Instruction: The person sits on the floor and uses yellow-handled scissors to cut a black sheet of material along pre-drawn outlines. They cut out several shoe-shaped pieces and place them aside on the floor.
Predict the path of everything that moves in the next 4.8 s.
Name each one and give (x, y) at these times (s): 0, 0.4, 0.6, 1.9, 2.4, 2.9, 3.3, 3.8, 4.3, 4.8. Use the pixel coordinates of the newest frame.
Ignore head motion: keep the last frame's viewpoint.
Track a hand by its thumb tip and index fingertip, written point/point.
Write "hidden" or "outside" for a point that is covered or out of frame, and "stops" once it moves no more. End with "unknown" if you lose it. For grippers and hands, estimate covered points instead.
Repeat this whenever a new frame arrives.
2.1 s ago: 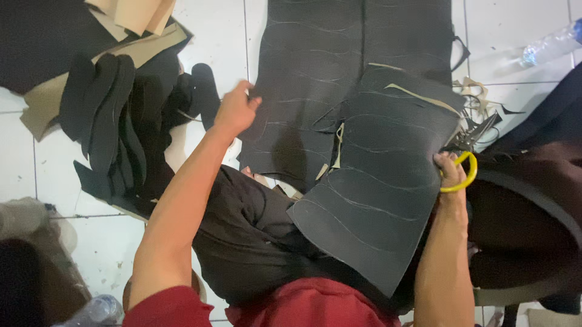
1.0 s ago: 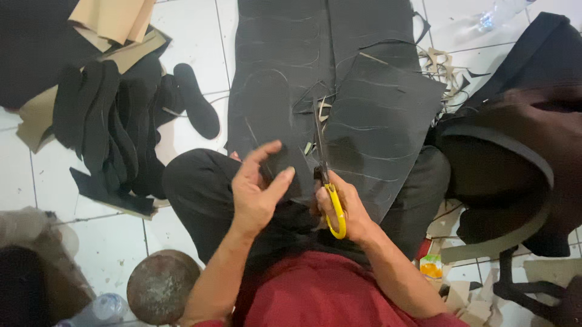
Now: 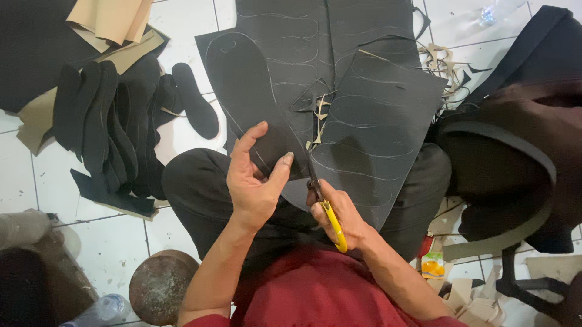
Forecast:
yellow-handled scissors: (317, 191) (320, 192) (320, 193) (325, 197) (336, 196) (338, 200) (345, 230) (335, 204) (326, 178) (330, 177)
black shoe-shaped insole piece: (252, 104) (255, 103) (255, 101) (273, 126) (279, 138) (279, 144) (281, 147) (290, 161) (288, 171) (294, 175)
left hand: (288, 156)/(263, 127) (284, 158)/(258, 126) (281, 158)/(259, 126) (282, 157)/(274, 128) (289, 160)/(276, 118) (286, 162)/(270, 123) (292, 163)/(272, 121) (295, 168)/(284, 135) (292, 167)/(281, 134) (299, 175)/(292, 141)
right hand: (315, 203)/(311, 206) (314, 203)/(317, 210) (316, 203)/(320, 209) (319, 202)/(322, 208) (331, 207)/(307, 185) (326, 217)/(324, 208) (318, 212)/(330, 212) (314, 194)/(311, 187) (326, 191)/(311, 188) (327, 183)/(319, 188)

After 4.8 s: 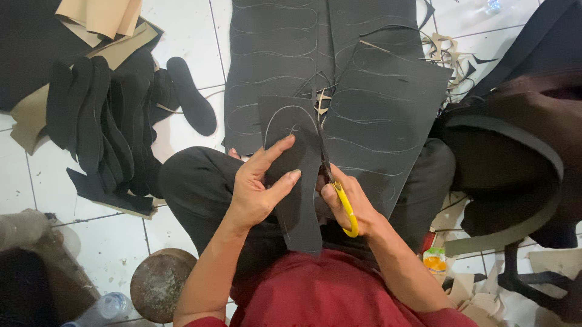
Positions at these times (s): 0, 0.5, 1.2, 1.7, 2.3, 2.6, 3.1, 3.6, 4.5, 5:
yellow-handled scissors: (331, 176) (333, 179) (338, 174) (342, 179) (342, 181) (335, 164) (329, 172) (330, 175) (320, 176) (327, 176)
black shoe-shaped insole piece: (294, 176) (291, 179) (291, 184) (274, 188) (254, 191) (243, 146) (236, 163) (228, 155) (234, 123) (242, 118)
left hand: (299, 176)/(291, 141) (296, 178)/(290, 142) (294, 189)/(298, 152) (280, 193)/(291, 159) (264, 193)/(281, 160) (262, 173)/(277, 170) (297, 162)/(303, 161) (291, 155)/(292, 157) (287, 146)/(257, 144) (298, 149)/(270, 129)
right hand: (327, 184)/(319, 188) (328, 181)/(327, 191) (332, 179)/(327, 183) (333, 186)/(336, 190) (339, 189)/(345, 196) (329, 177)/(322, 190) (322, 184)/(315, 180) (326, 183)/(318, 190) (316, 183)/(314, 188) (321, 182)/(316, 184)

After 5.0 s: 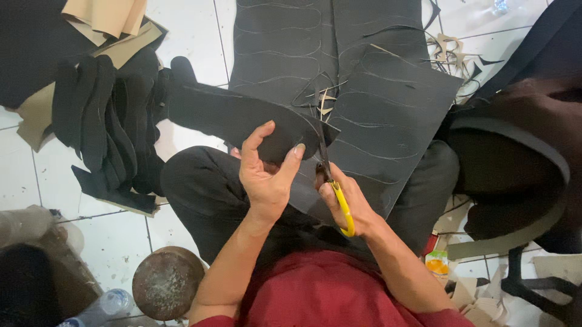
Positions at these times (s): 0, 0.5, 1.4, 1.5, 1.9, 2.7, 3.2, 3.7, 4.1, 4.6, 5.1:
black shoe-shaped insole piece: (244, 118) (239, 104) (241, 101) (241, 97) (257, 115) (263, 112) (266, 115) (263, 125) (277, 146) (280, 152) (298, 165)
left hand: (299, 150)/(272, 129) (289, 152)/(261, 115) (287, 155)/(261, 117) (288, 156)/(264, 117) (278, 150)/(268, 126) (289, 155)/(272, 120) (290, 160)/(273, 124) (264, 139)/(254, 109) (283, 152)/(267, 113) (283, 156)/(266, 115) (303, 170)/(292, 130)
right hand: (323, 183)/(318, 185) (325, 189)/(326, 195) (319, 190)/(319, 189) (323, 189)/(321, 191) (320, 192)/(322, 195) (317, 195)/(319, 193) (321, 191)/(323, 194) (317, 196)/(326, 203) (322, 199)/(320, 191) (318, 195)/(324, 202) (318, 192)/(316, 189)

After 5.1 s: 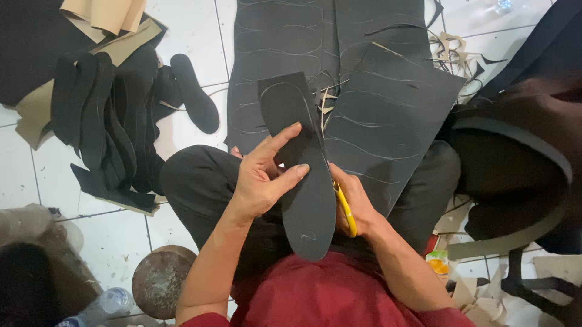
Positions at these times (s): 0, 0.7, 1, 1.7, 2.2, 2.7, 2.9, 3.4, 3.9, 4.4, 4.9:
yellow-handled scissors: (334, 181) (331, 177) (333, 176) (339, 171) (345, 180) (349, 183) (353, 184) (336, 167) (326, 176) (332, 174) (333, 175)
black shoe-shaped insole piece: (299, 165) (309, 182) (308, 178) (303, 185) (285, 199) (268, 203) (261, 204) (280, 165) (227, 150) (242, 149) (237, 137)
left hand: (304, 170)/(293, 130) (300, 162)/(286, 126) (301, 165)/(289, 127) (301, 177)/(298, 139) (293, 182)/(298, 143) (283, 188)/(295, 153) (279, 189)/(294, 156) (264, 159)/(282, 132) (304, 147)/(296, 149) (319, 145)/(314, 154) (311, 147)/(309, 157)
right hand: (319, 193)/(317, 190) (317, 205)/(316, 180) (331, 183)/(321, 184) (334, 176)/(331, 180) (335, 186)/(338, 190) (343, 189)/(351, 194) (344, 190)/(357, 197) (337, 175)/(336, 188) (317, 186)/(315, 182) (324, 178)/(317, 180) (327, 179)/(326, 185)

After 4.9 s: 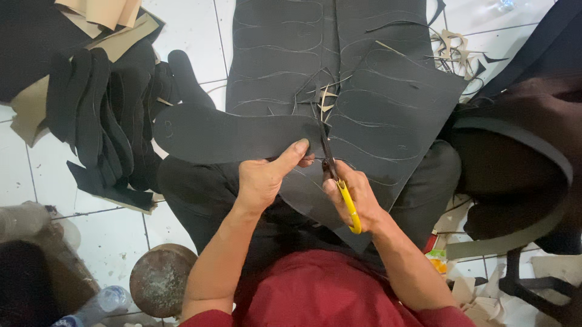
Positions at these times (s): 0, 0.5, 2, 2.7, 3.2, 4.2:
yellow-handled scissors: (334, 174) (338, 176) (333, 175) (340, 175) (348, 157) (378, 150)
black shoe-shaped insole piece: (236, 136) (230, 125) (260, 102) (263, 98) (226, 93) (191, 78)
black sheet with traced sole outlines: (380, 138) (380, 138) (380, 138) (380, 138) (380, 138) (361, 128)
left hand: (312, 146)/(310, 157) (300, 152)/(297, 154) (302, 142)/(282, 117) (298, 150)/(282, 120) (251, 134)/(237, 106) (283, 136)/(271, 110)
right hand: (327, 179)/(326, 185) (333, 183)/(335, 189) (326, 182)/(327, 184) (335, 182)/(343, 189) (341, 162)/(336, 177) (359, 158)/(359, 166)

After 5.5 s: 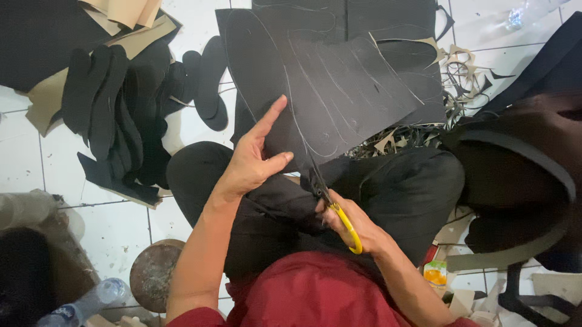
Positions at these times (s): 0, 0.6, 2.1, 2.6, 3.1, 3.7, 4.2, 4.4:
yellow-handled scissors: (325, 193) (325, 199) (321, 205) (328, 225) (331, 235) (343, 247) (348, 251) (352, 252)
black sheet with traced sole outlines: (314, 91) (310, 101) (309, 118) (303, 124) (310, 122) (303, 129) (295, 132) (292, 130)
left hand: (292, 158)/(281, 100) (278, 144)/(266, 92) (273, 149)/(264, 116) (271, 160)/(257, 119) (279, 160)/(264, 119) (253, 146)/(232, 104) (252, 155)/(251, 109) (251, 156)/(247, 113)
right hand: (327, 212)/(322, 214) (323, 215)/(325, 224) (315, 215)/(319, 222) (315, 225)/(312, 233) (308, 225)/(307, 226) (313, 213)/(313, 216) stops

